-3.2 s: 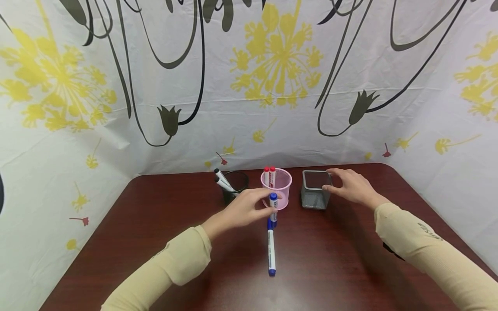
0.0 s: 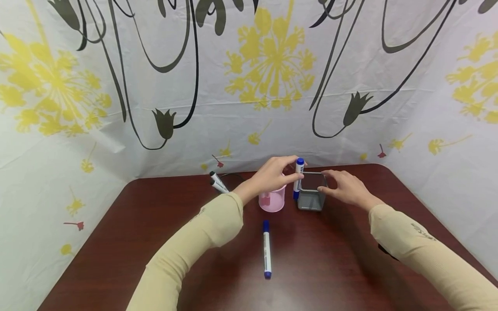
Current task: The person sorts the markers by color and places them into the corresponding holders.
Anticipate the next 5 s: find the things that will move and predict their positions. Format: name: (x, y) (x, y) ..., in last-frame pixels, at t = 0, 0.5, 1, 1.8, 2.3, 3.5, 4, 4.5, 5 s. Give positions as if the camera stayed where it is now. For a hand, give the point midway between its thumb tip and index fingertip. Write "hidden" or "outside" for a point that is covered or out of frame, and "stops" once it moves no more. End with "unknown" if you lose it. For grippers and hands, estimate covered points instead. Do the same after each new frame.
white marker with blue cap: (298, 179) (299, 171) (302, 164) (307, 160) (311, 159) (307, 183) (305, 189) stops
left hand: (309, 172) (309, 163) (312, 158) (317, 152) (321, 152) (316, 174) (314, 180) stops

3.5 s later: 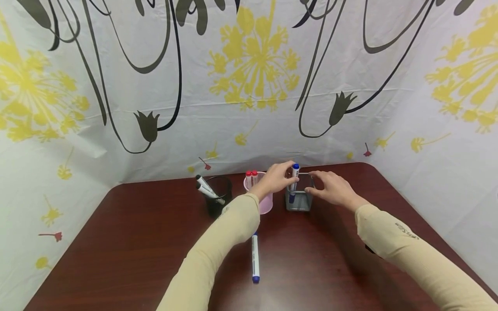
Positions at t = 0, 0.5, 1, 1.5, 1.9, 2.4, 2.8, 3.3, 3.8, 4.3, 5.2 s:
left hand: (303, 175) (301, 180) (301, 181) (303, 181) (289, 205) (263, 236) (257, 257) (263, 263) (262, 264) (259, 263) (264, 260)

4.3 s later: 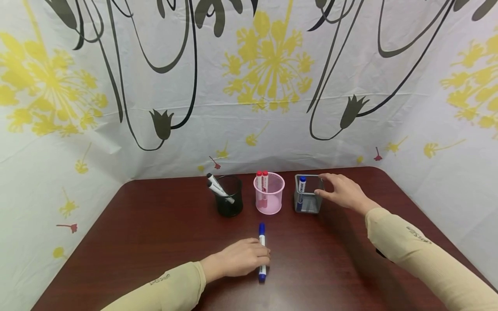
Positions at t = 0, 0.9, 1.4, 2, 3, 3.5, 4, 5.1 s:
white marker with blue cap: (262, 251) (265, 257) (266, 246) (269, 238) (277, 217) (283, 204) (285, 192) (291, 173)
left hand: (268, 262) (274, 258) (278, 249) (280, 237) (290, 215) (295, 201) (295, 187) (303, 166)

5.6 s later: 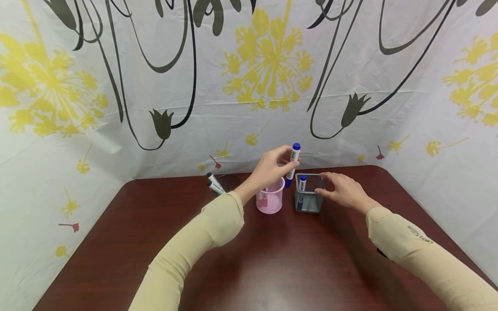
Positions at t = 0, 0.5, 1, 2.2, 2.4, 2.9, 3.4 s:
white marker with blue cap: (293, 165) (295, 160) (299, 157) (305, 170) (305, 174) (305, 181) (304, 187)
left hand: (304, 158) (306, 153) (310, 149) (316, 162) (315, 167) (316, 172) (315, 175)

